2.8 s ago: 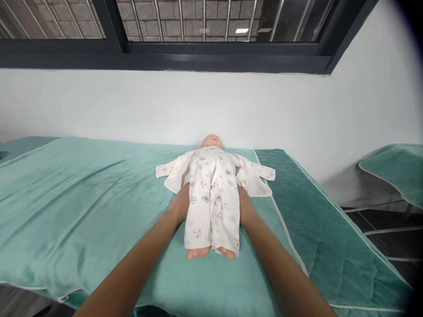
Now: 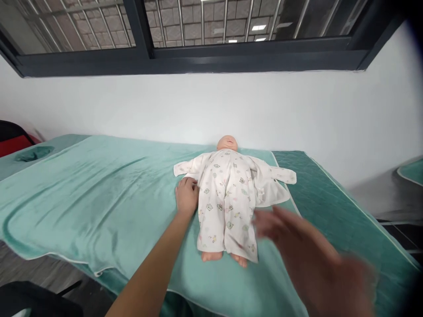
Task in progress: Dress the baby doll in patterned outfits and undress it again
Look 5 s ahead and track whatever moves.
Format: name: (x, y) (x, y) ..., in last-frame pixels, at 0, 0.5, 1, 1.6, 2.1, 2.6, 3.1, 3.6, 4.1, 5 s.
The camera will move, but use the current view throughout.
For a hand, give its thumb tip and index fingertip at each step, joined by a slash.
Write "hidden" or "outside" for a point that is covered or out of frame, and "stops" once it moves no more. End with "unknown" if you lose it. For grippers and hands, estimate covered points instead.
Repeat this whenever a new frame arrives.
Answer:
white patterned baby shirt: (229, 164) (229, 164) (229, 164) (228, 165) (228, 165) (226, 166) (226, 168) (227, 168) (227, 172) (229, 180)
left hand: (194, 187)/(197, 184) (193, 187)/(197, 184) (191, 187)/(195, 182) (190, 183)/(182, 177) (188, 180)/(188, 179) (185, 178)/(186, 176) (188, 178)/(185, 175) (190, 179)/(185, 175) (217, 180)/(221, 178) (225, 147)/(228, 145)

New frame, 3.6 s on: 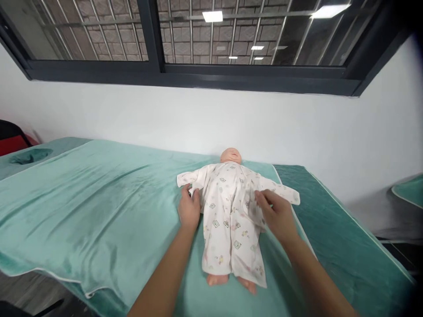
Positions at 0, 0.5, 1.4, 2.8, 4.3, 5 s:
white patterned baby shirt: (232, 180) (233, 182) (234, 190) stops
left hand: (196, 190)/(190, 185) (225, 195)/(230, 193) (231, 159)/(234, 158) (235, 160)/(235, 161) (227, 162)/(234, 162) (232, 172)/(235, 169)
right hand: (256, 192)/(259, 204) (239, 166)/(245, 175) (244, 159)/(244, 165) (237, 164)/(235, 162) (238, 165)/(233, 164) (235, 173)/(238, 172)

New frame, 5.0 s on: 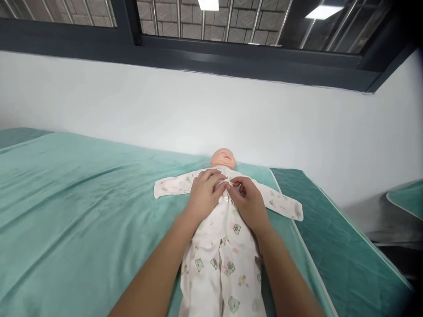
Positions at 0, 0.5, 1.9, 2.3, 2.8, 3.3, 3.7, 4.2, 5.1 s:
left hand: (224, 183)/(227, 179) (229, 179)/(230, 183) (225, 182)/(228, 179) (227, 182)/(230, 181) (229, 199)/(227, 201) (231, 196)/(229, 201) (230, 200)/(227, 202) (230, 201)/(226, 203) (230, 202)/(229, 199)
right hand: (228, 186)/(231, 183) (236, 182)/(234, 181) (228, 188)/(229, 180) (231, 202)/(243, 207) (235, 193)/(242, 207) (235, 192)/(235, 208) (235, 189)/(234, 205) (235, 191)/(234, 205) (235, 206)/(233, 203)

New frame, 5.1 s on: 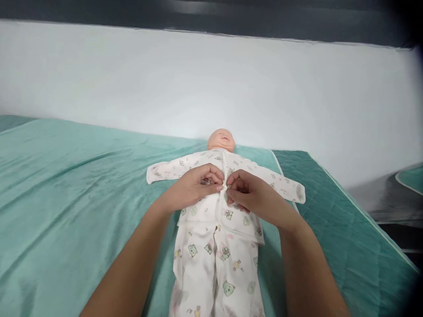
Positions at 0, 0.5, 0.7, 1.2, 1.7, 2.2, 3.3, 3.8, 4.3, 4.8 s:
left hand: (224, 186)/(223, 183) (224, 184)/(222, 187) (223, 184)/(223, 187) (223, 187)/(222, 193) (225, 188)/(221, 192) (223, 188)/(219, 194) (216, 173)/(229, 162) (214, 170)/(225, 161) (157, 181)/(154, 164) (141, 176)/(150, 160)
right hand: (230, 191)/(228, 188) (229, 193)/(228, 189) (228, 193)/(228, 189) (228, 193)/(228, 189) (225, 191)/(226, 189) (227, 185)/(227, 188) (234, 172)/(229, 166) (239, 170)/(233, 164) (274, 193)/(282, 182) (284, 202)/(289, 191)

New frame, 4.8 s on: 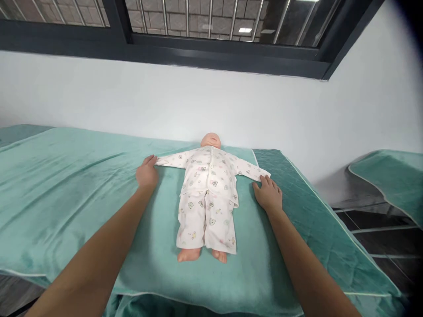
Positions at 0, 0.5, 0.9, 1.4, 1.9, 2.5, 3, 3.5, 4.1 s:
left hand: (152, 168)/(157, 156) (156, 174)/(156, 163) (169, 191)/(171, 181) (180, 198)/(183, 194) (179, 248)/(185, 239) (172, 256)/(177, 246) (208, 245)/(213, 241) (198, 261)/(203, 258) (189, 266)/(179, 255)
right hand: (256, 182)/(261, 176) (260, 183)/(262, 174) (238, 218)/(228, 205) (237, 232)/(234, 219) (208, 248)/(203, 245) (221, 261)/(212, 248) (235, 250)/(232, 240) (238, 270)/(232, 263) (245, 258)/(242, 253)

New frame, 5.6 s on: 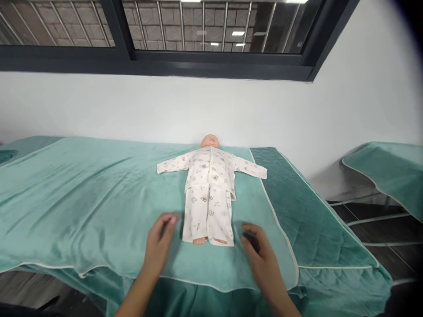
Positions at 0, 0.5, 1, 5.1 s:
left hand: (176, 219)/(178, 217) (194, 175)/(194, 172) (191, 178)/(193, 180) (194, 193)/(195, 179)
right hand: (244, 234)/(243, 227) (228, 170)/(228, 177) (228, 177)/(224, 184) unknown

